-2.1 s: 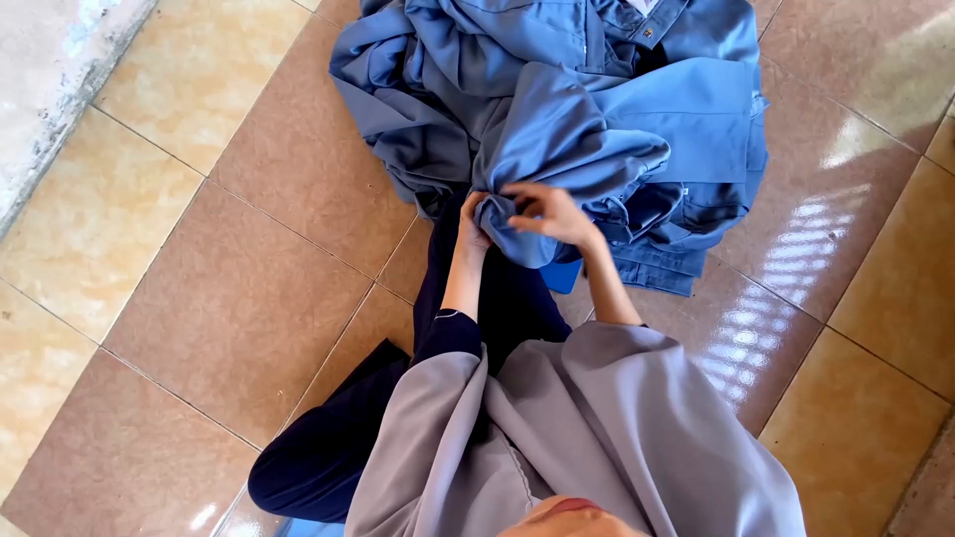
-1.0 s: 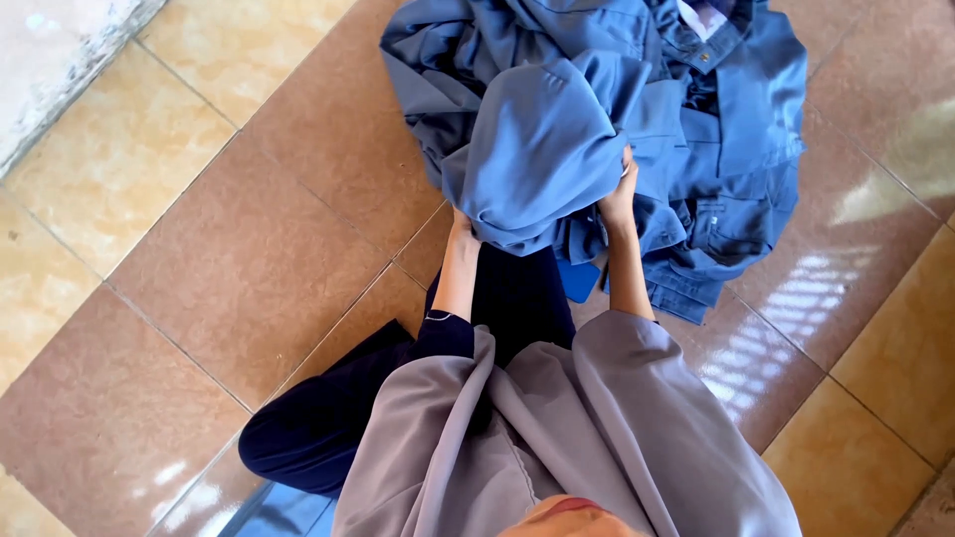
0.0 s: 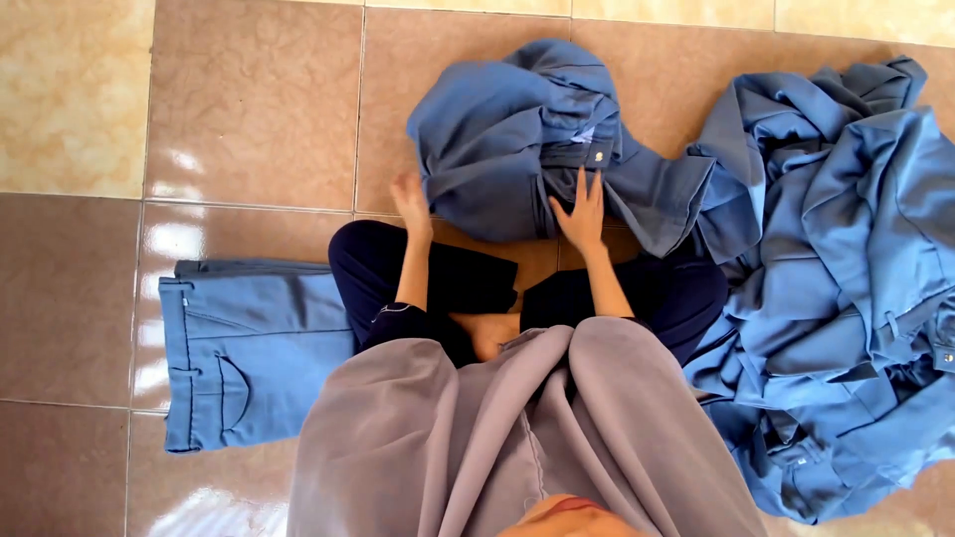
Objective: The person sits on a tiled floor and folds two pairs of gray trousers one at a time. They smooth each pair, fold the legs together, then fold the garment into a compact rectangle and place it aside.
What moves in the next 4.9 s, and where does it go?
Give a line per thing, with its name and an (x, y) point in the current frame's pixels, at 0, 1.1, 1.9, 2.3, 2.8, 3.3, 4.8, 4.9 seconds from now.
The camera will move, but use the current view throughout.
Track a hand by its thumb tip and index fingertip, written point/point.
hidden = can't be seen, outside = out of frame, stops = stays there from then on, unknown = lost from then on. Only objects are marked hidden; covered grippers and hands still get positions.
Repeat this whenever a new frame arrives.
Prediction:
blue-gray trousers: (522, 142) (525, 148) (524, 145) (521, 142) (545, 146) (529, 143) (524, 143) (518, 144)
left hand: (412, 171)/(399, 169) (431, 205)/(419, 196) (493, 229)/(479, 206) (491, 224)/(491, 218) (414, 184)/(416, 183) (435, 172)/(410, 164) (436, 182)/(425, 183) (421, 173)/(407, 170)
right hand: (548, 198)/(581, 164) (593, 203)/(599, 199) (552, 199)/(564, 169) (601, 155)/(606, 136) (642, 152)/(686, 120) (599, 197)/(610, 170) (586, 136)/(587, 164) (588, 121)/(589, 152)

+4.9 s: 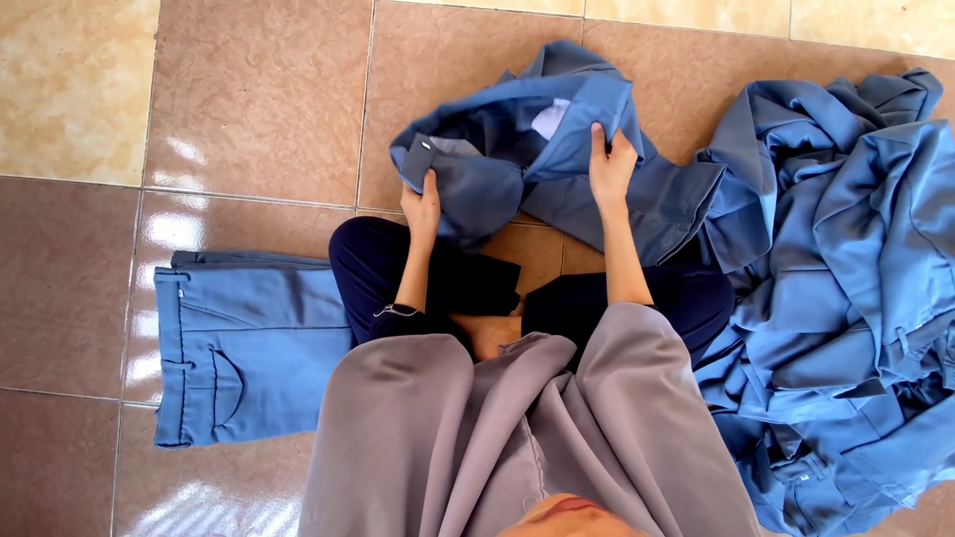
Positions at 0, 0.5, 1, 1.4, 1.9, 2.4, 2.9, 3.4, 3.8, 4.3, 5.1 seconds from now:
blue-gray trousers: (530, 142) (531, 139) (527, 134) (487, 163) (471, 168) (464, 174) (465, 167) (543, 72) (514, 137) (508, 139) (457, 100)
left hand: (429, 167)/(415, 165) (477, 136)/(458, 138) (418, 146)/(419, 156) (323, 155)/(334, 128) (302, 170)/(308, 133) (276, 170)/(281, 132) (272, 133)/(290, 113) (321, 97)/(317, 70) (407, 151)/(387, 133) (479, 208)/(481, 185) (425, 77)/(433, 63)
right hand: (602, 121)/(601, 152) (462, 166)/(457, 163) (491, 166)/(497, 138) (524, 153)/(525, 142) (511, 199)/(499, 178) (513, 204)/(503, 184) (577, 152)/(571, 149) (742, 149)/(740, 155) (568, 208)/(566, 205) (556, 218)/(557, 214) (570, 162)/(586, 143)

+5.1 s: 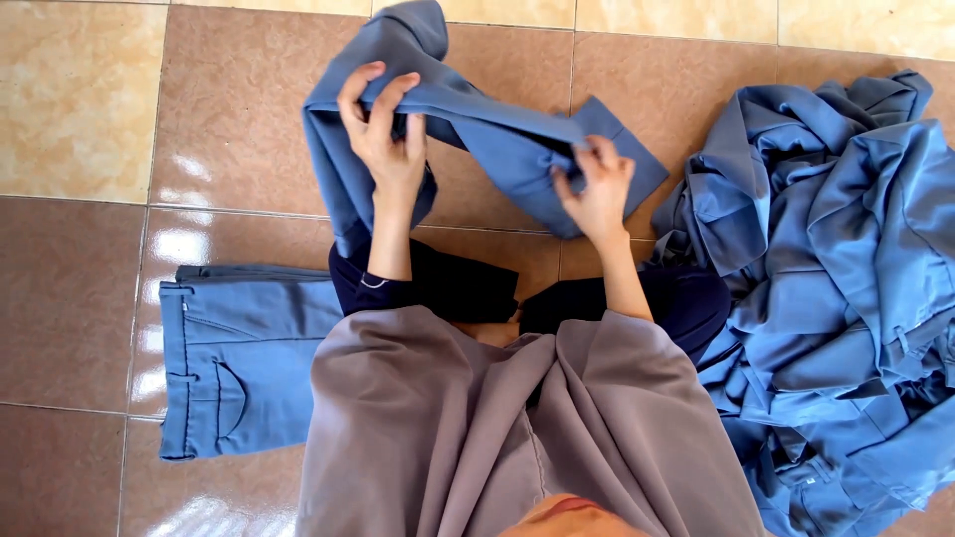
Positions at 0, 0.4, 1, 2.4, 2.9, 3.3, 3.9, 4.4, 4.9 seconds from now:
blue-gray trousers: (440, 112) (404, 129) (398, 139) (492, 61) (501, 151) (496, 156) (395, 150) (385, 152) (371, 149)
left hand: (405, 91)/(412, 77) (300, 79)/(303, 53) (328, 85)/(330, 59) (385, 40)/(330, 1) (364, 213)/(362, 194) (485, 233)/(467, 179) (361, 198)/(352, 176) (445, 218)/(421, 171) (443, 215)/(419, 168)
right hand: (555, 168)/(570, 149) (545, 218)/(542, 205) (450, 294)/(432, 284) (808, 76)/(809, 71) (592, 217)/(596, 216) (586, 219)/(588, 218) (584, 219)/(604, 201) (603, 206)/(608, 195) (559, 224)/(552, 222)

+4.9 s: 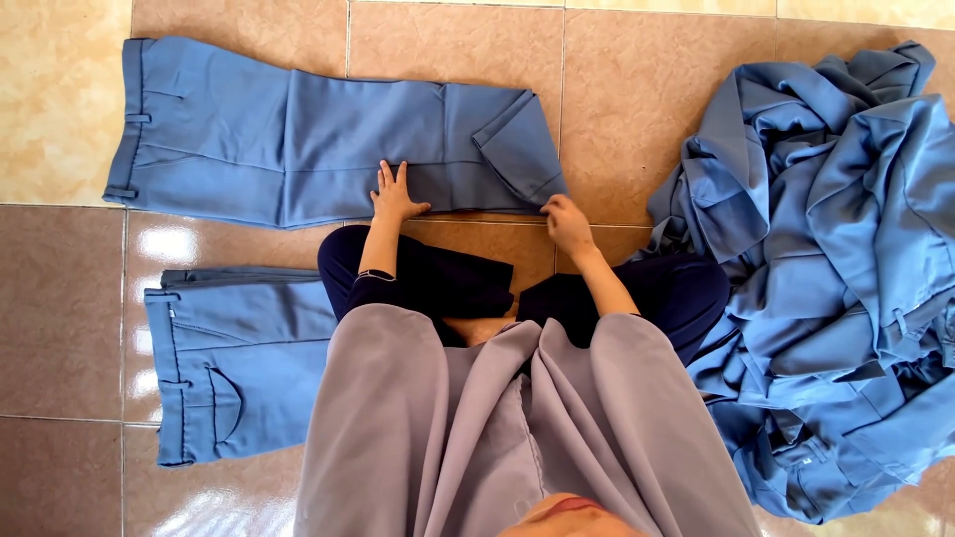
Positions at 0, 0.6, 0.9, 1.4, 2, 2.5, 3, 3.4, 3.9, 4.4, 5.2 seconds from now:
blue-gray trousers: (351, 143) (363, 146) (365, 144) (364, 141) (470, 148) (412, 142) (395, 145) (383, 143) (392, 143) (537, 161) (501, 156)
left hand: (430, 209)/(403, 161) (429, 203)/(405, 162) (429, 201)/(407, 160) (416, 192)/(383, 160) (427, 185)/(416, 171) (442, 176)/(437, 176) (442, 185)/(437, 178) (394, 177)/(371, 168) (415, 196)/(398, 170) (422, 177)/(412, 165) (439, 172)/(441, 181)
right hand: (549, 214)/(542, 213) (611, 193)/(611, 193) (608, 200)/(608, 206) (607, 185)/(615, 177) (730, 157)/(745, 164) (510, 180)/(516, 172) (439, 211)/(437, 201) (507, 185)/(518, 165) (554, 195)/(564, 188) (709, 149)/(718, 142) (479, 187)/(481, 175)

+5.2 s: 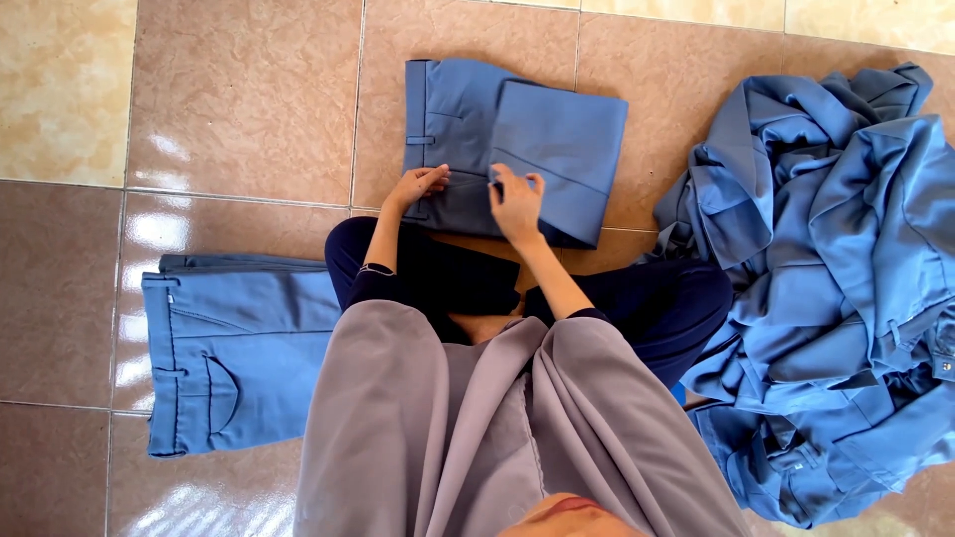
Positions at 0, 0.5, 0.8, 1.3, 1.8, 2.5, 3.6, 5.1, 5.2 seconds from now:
blue-gray trousers: (512, 152) (495, 155) (486, 150) (488, 151) (495, 135) (497, 141) (498, 141) (501, 150) (518, 153)
left hand: (449, 164)/(449, 175) (438, 168)/(436, 159) (413, 171)/(381, 147) (460, 212)/(456, 207) (443, 183)/(431, 164) (455, 200)/(440, 187) (451, 185)/(424, 190) (508, 201)/(481, 174) (525, 197)/(503, 177)
right hand: (489, 182)/(492, 169) (439, 218)/(435, 189) (493, 191)/(494, 165) (549, 195)/(557, 187) (512, 202)/(517, 192) (539, 209)/(543, 206) (542, 208)/(548, 204) (548, 213)/(563, 178) (568, 206)/(579, 175)

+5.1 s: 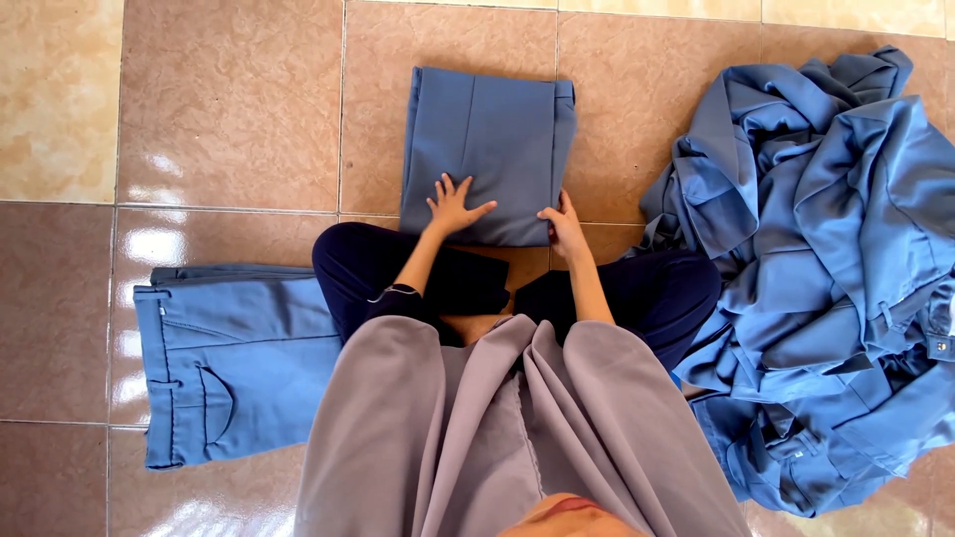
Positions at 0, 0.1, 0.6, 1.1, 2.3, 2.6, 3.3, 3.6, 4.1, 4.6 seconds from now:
blue-gray trousers: (488, 155) (505, 157) (610, 118) (555, 159) (514, 145) stops
left hand: (497, 205)/(470, 179) (514, 201)/(491, 181) (523, 155)/(535, 159) (474, 195)/(462, 187) (433, 193)/(430, 194) (448, 189)/(444, 192) (442, 184)/(437, 185) (436, 186)/(434, 186) (443, 204)/(435, 195) (459, 195)/(443, 192)
right hand: (537, 215)/(551, 180) (556, 207)/(566, 176) (510, 173)/(511, 131) (508, 216)/(505, 203) (572, 205)/(581, 197) (584, 191)/(592, 191) (586, 191)/(587, 191) (591, 192)/(592, 189) (579, 211)/(592, 206) (568, 206)/(576, 209)

